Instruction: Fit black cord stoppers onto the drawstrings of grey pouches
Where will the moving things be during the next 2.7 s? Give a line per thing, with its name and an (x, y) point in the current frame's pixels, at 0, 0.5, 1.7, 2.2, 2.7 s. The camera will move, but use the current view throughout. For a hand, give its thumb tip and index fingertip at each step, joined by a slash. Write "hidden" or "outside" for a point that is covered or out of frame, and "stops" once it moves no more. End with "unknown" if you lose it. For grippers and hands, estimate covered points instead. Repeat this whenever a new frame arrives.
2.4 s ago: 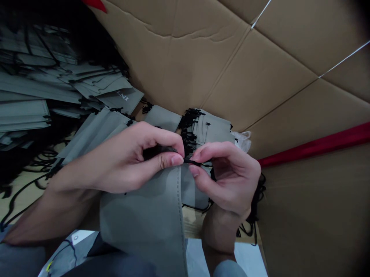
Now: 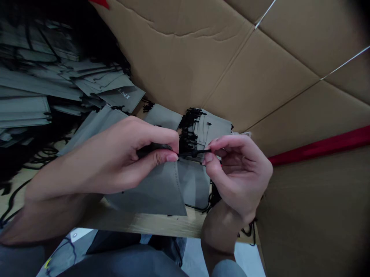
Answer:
grey drawstring pouch: (147, 185) (146, 202) (176, 143) (123, 154) (122, 150)
left hand: (173, 152)/(165, 168) (177, 163)/(168, 181) (204, 170)/(186, 179) (214, 182)/(197, 189) (202, 153)/(185, 163)
right hand: (208, 154)/(210, 149) (184, 171)/(193, 164) (184, 133)/(188, 135) (141, 125)/(140, 121) unknown

